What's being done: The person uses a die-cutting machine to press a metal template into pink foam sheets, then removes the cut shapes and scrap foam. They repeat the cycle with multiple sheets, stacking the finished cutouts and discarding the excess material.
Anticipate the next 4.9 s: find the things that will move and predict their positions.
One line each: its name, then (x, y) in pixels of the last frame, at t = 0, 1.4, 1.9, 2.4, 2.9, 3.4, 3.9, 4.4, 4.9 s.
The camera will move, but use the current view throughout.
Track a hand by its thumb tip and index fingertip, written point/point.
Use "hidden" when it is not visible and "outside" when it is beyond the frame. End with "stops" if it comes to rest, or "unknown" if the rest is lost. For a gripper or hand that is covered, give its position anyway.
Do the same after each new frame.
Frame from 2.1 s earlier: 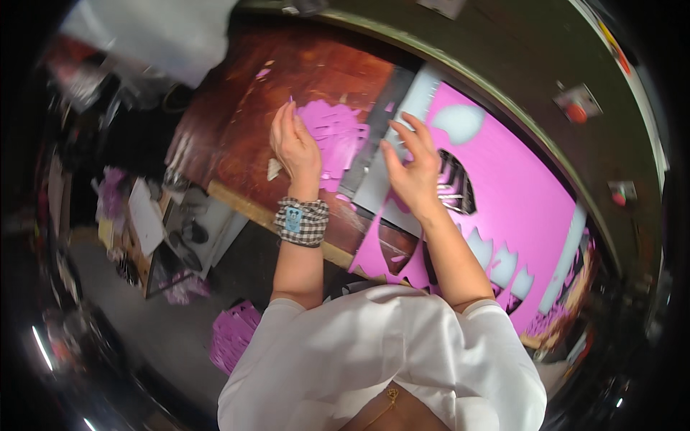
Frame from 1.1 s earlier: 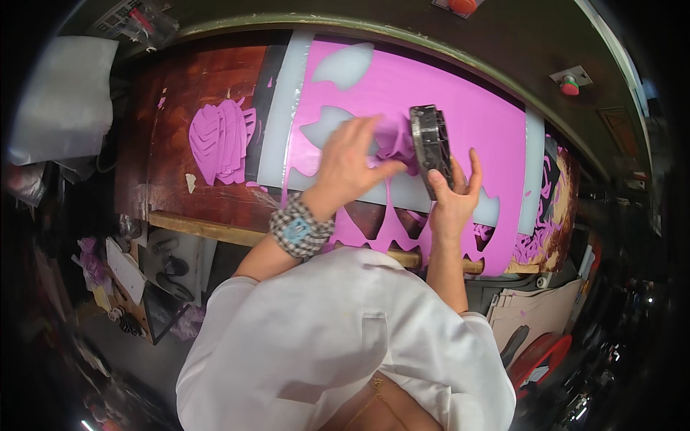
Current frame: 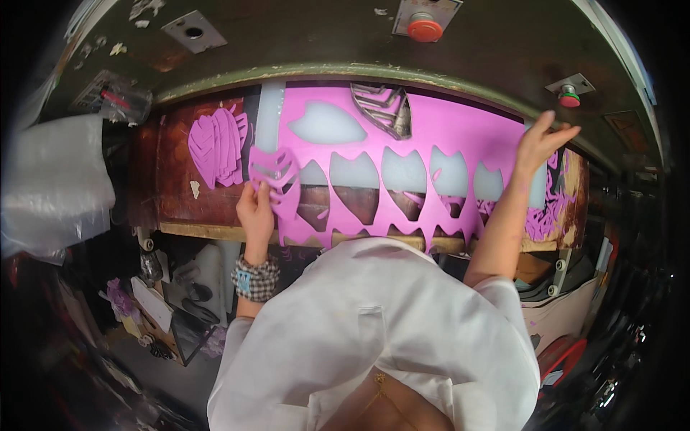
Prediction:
leaf-shaped metal cutting die: (383, 109) (374, 105) (399, 97) (428, 89) (429, 106) (424, 107) (420, 107) (416, 108) (476, 114)
sliding wooden table with white cutting board: (383, 156) (383, 156) (383, 156) (383, 156) (383, 156) (380, 181) (398, 176) (394, 145) (394, 145)
bunch of slotted pink foam cutouts: (275, 178) (290, 147) (363, 87) (333, 111) (315, 158) (282, 190) (278, 199) (262, 162) (419, 91)
left hand: (264, 183)/(268, 182) (274, 143)/(284, 151) (385, 88)/(382, 100) (319, 99)/(323, 105) (283, 141)/(303, 141) (269, 189)/(259, 187) (266, 198)/(257, 195) (241, 152)/(251, 151) (437, 88)/(427, 95)
right hand: (544, 106)/(575, 125) (373, 132)/(399, 91) (409, 111)/(431, 93) (432, 105)/(462, 93) (480, 107)/(524, 102) (555, 145)/(586, 172) (518, 205)/(519, 210) (419, 131)/(449, 101) (479, 128)/(500, 121)

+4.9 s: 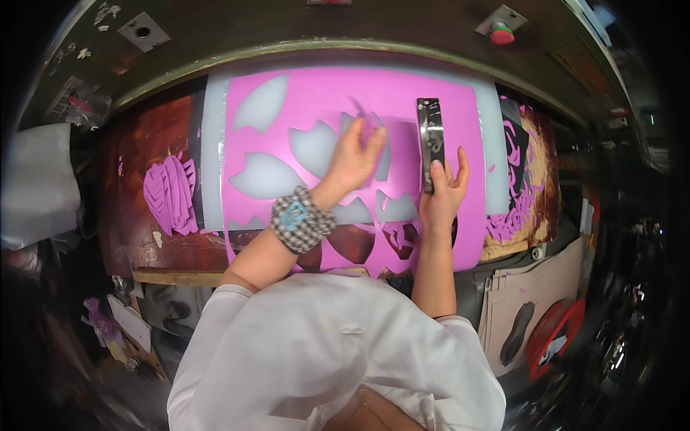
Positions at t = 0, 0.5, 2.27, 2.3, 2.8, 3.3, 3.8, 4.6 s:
leaf-shaped metal cutting die: (431, 140) (459, 170) (434, 175) (434, 175) (434, 175) (434, 175) (434, 175) (424, 239)
sliding wooden table with white cutting board: (345, 167) (345, 167) (344, 185) (345, 188) (351, 212) stops
bunch of slotted pink foam cutouts: (365, 129) (333, 172) (241, 271) (242, 281) (320, 350) (342, 364) (337, 372) (194, 314)
left hand: (384, 127)/(375, 131) (317, 147)/(325, 164) (235, 276)/(229, 266) (236, 284)/(230, 275) (307, 344)/(313, 337) (323, 363)/(332, 350) (324, 370)/(331, 367) (222, 301)/(198, 289)
right hand: (432, 162)/(456, 148) (458, 190)/(485, 183) (478, 246)/(492, 241) (478, 250)/(493, 246) (320, 352)/(334, 346) (346, 368)/(362, 360) (370, 366)/(381, 361) (415, 283)/(452, 271)

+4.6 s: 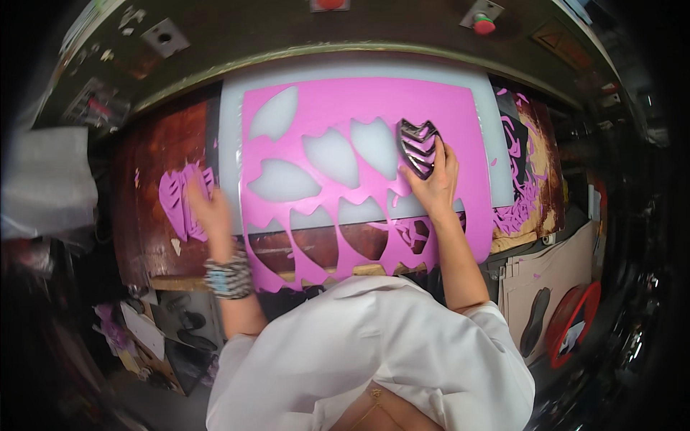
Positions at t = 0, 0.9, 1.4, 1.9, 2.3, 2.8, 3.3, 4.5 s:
leaf-shaped metal cutting die: (417, 147) (501, 212) (531, 242) (477, 165) (456, 154) (451, 131) hidden (506, 187)
sliding wooden table with white cutting board: (356, 167) (356, 167) (356, 167) (356, 167) (356, 167) (366, 198) (368, 169) (365, 193)
bunch of slotted pink foam cutouts: hidden (498, 223) (460, 190) (398, 150) (348, 201) (299, 203) (283, 173) (438, 189)
left hand: (215, 186)/(196, 170) (505, 204)/(501, 205) (456, 195)/(448, 193) (401, 155)/(402, 160) (326, 185)/(339, 184) (284, 201)/(280, 198) (272, 168)/(268, 172) (442, 168)/(440, 176)
right hand: (411, 169)/(442, 139) (523, 240)/(529, 224) (543, 257)/(534, 239) (473, 182)/(507, 161) (448, 171)/(479, 146) (494, 84)/(519, 85) (460, 135)/(473, 138) (510, 192)/(517, 184)

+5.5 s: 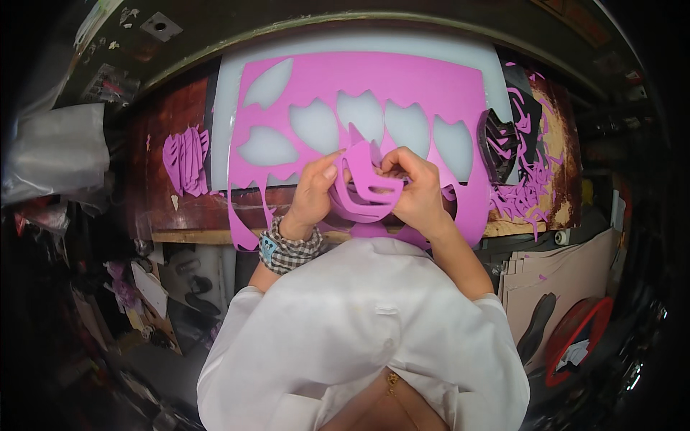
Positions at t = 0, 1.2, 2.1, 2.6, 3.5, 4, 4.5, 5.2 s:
leaf-shaped metal cutting die: (499, 145) (499, 145) (467, 109) (325, 84) (331, 90) (335, 94) (320, 89) (449, 132)
pink foam sheet with cut holes: (361, 140) (361, 140) (369, 155) (363, 159) stops
sliding wooden table with white cutting board: (356, 135) (356, 135) (356, 135) (356, 135) (360, 162) (359, 155) stops
bunch of slotted pink foam cutouts: (365, 183) (191, 152) (181, 155) hidden hidden hidden hidden hidden
left hand: (332, 164)/(356, 171) (170, 162)/(181, 161) (290, 162)/(282, 132) (291, 174)/(282, 142) (240, 203)/(236, 203) (229, 215)/(233, 219) (291, 119)/(283, 100) (435, 177)/(424, 156)
right hand: (379, 172)/(389, 175) (438, 195)/(434, 185) (456, 134)/(498, 103) (345, 104)/(329, 50) (498, 166)/(542, 164) (501, 213)/(497, 213) (326, 109)/(327, 57) (442, 149)/(468, 123)

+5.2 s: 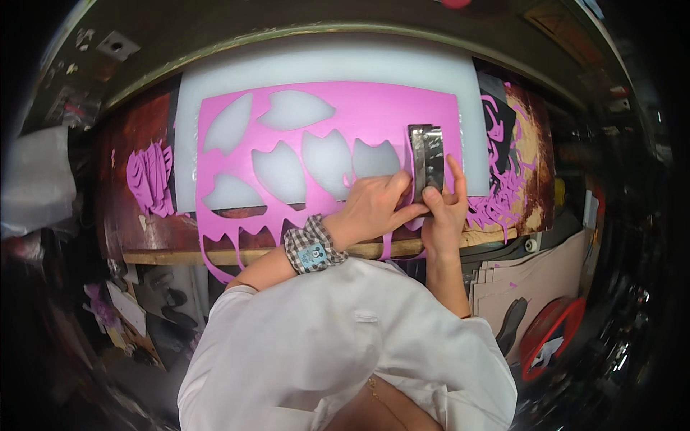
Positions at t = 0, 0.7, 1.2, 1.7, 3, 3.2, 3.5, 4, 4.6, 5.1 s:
leaf-shaped metal cutting die: (427, 162) (397, 113) (412, 123) (412, 123) (412, 123) (412, 123) (400, 121) (521, 159) (515, 204) (494, 177)
slotted pink foam cutout: (409, 167) (274, 139) (264, 198) (269, 203) (274, 152) (156, 149) (143, 182) hidden hidden hidden
slotted pink foam cutout: hidden hidden hidden hidden hidden hidden hidden (501, 157) (387, 153) (123, 197)
left hand: (412, 211)/(402, 190) (256, 140)/(264, 139) (242, 203)/(247, 200) (255, 209)/(254, 201) (253, 163)/(267, 156) (145, 163)/(151, 159) (199, 161)/(183, 148) (287, 156)/(279, 132) (391, 151)/(391, 156) (189, 199)/(188, 185)
right hand: (423, 189)/(448, 156) (401, 141)/(422, 83) (507, 132)/(545, 137) (505, 186)/(546, 188) (371, 182)/(374, 205) (420, 173)/(427, 149) (397, 142)/(410, 98) (506, 170)/(524, 162) (505, 212)/(519, 207) (487, 186)/(509, 184)

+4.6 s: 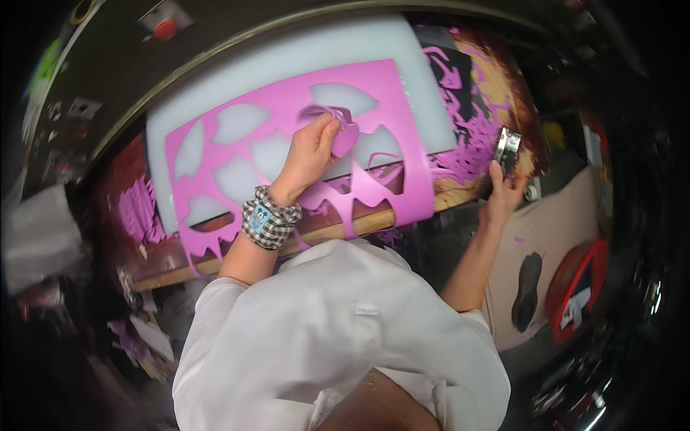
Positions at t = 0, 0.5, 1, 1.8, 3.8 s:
leaf-shaped metal cutting die: (506, 152) (474, 128) (487, 142) (514, 177) hidden
pink foam sheet with cut holes: (302, 162) (302, 162) (319, 153) (371, 202) (359, 363)
slotted pink foam cutout: (334, 127) (105, 211) (141, 208) hidden hidden
uncut pink foam sheet: hidden hidden hidden (448, 387) (471, 302)
left hand: (336, 123)/(341, 130) (153, 205)/(151, 194) (129, 227)/(128, 221) (222, 201)/(227, 180) (443, 314)/(430, 311)
right hand: (494, 163)/(514, 157) (470, 140)/(495, 133) (433, 156)/(454, 148) (443, 330)/(449, 328) (358, 371)/(355, 369)

